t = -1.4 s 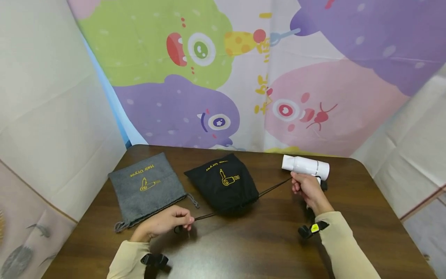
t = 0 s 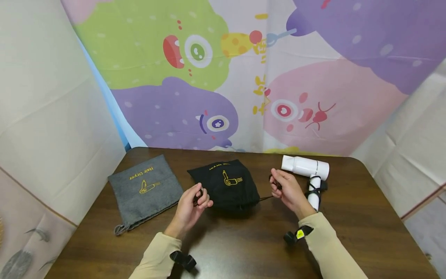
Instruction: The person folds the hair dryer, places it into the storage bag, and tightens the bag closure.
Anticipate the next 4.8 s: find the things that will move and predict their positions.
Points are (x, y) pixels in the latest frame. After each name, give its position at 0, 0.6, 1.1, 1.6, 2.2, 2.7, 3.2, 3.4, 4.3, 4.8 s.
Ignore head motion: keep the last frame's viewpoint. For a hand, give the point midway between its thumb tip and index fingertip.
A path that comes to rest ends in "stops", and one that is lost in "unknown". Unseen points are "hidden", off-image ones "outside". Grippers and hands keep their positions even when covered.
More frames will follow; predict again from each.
black drawstring bag: (227, 184) (232, 179) (235, 186) (232, 191) (227, 195) stops
left hand: (199, 188) (181, 174) (177, 175) (195, 187) (204, 186) (208, 178) (209, 173) (207, 172) (212, 166) (216, 161)
right hand: (267, 173) (279, 160) (289, 163) (275, 176) (265, 173) (251, 163) (232, 167) (230, 169) (241, 168) (248, 167)

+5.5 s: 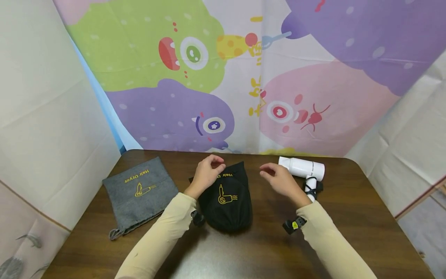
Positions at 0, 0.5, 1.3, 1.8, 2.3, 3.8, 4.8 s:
white folding hair dryer: (307, 174) (307, 174) (307, 174) (307, 174) (307, 174) (299, 182) (293, 179)
left hand: (222, 162) (233, 162) (253, 164) (264, 170) (272, 175) (270, 168) (265, 161)
right hand: (256, 169) (267, 172) (289, 175) (304, 180) (305, 185) (297, 202) (295, 195)

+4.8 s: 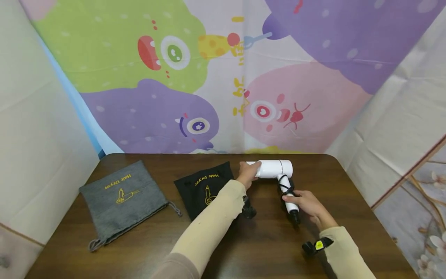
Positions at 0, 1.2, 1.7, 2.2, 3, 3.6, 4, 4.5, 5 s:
white folding hair dryer: (278, 177) (268, 166) (261, 163) (251, 163) (231, 177) (221, 191) (221, 197) (220, 197) (219, 200)
left hand: (250, 161) (241, 153) (234, 153) (222, 156) (207, 174) (203, 186) (207, 194) stops
right hand: (280, 192) (276, 185) (271, 183) (264, 184) (251, 189) (245, 199) (246, 202) stops

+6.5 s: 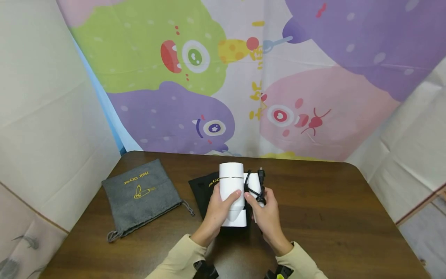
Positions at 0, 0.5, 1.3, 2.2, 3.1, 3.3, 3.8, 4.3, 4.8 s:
white folding hair dryer: (238, 193) (238, 193) (237, 197) (233, 198) (228, 198) (229, 198) (232, 197) (236, 195) (238, 196)
left hand: (230, 183) (230, 184) (230, 187) (225, 187) (221, 188) (221, 189) (217, 187) (194, 179) (174, 181)
right hand: (248, 188) (248, 188) (246, 191) (241, 193) (239, 203) (240, 202) (243, 200) (248, 198) (250, 198)

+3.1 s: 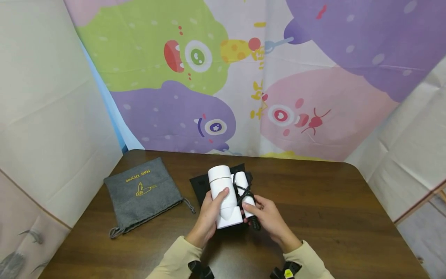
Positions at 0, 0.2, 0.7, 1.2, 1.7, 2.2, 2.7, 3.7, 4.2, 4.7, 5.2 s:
gray drawstring bag: (143, 194) (143, 194) (143, 194) (143, 194) (143, 194) (143, 194) (143, 193) (152, 205) (157, 205) (162, 202) (162, 203)
white folding hair dryer: (229, 196) (230, 196) (233, 195) (237, 193) (238, 194) (240, 194) (240, 194) (229, 200) (217, 207) (210, 216) (199, 223)
left hand: (222, 186) (222, 187) (218, 185) (196, 177) (175, 179) (164, 193) (165, 204) (174, 198) (178, 192) (183, 187) (184, 187)
right hand: (240, 201) (241, 200) (244, 198) (248, 196) (250, 197) (251, 196) (252, 196) (241, 200) (229, 206) (221, 212) (210, 220)

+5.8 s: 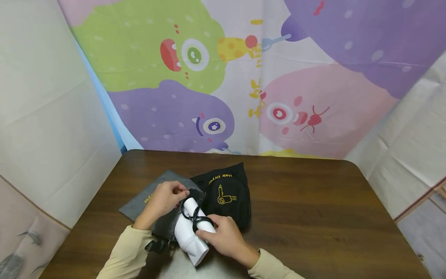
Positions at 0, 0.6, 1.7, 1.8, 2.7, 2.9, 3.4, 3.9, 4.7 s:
gray drawstring bag: (160, 204) (162, 202) (165, 199) (165, 199) (165, 195) (164, 197) (166, 198) (164, 200) (163, 201)
white folding hair dryer: (192, 229) (188, 233) (182, 224) (182, 224) (181, 222) (179, 224) hidden hidden hidden
left hand: (187, 190) (189, 190) (183, 194) (183, 194) (186, 195) (186, 195) (188, 199) (189, 201) (188, 204)
right hand: (199, 222) (192, 227) (192, 205) (192, 205) (187, 203) (183, 203) (180, 203) (175, 206) (199, 209)

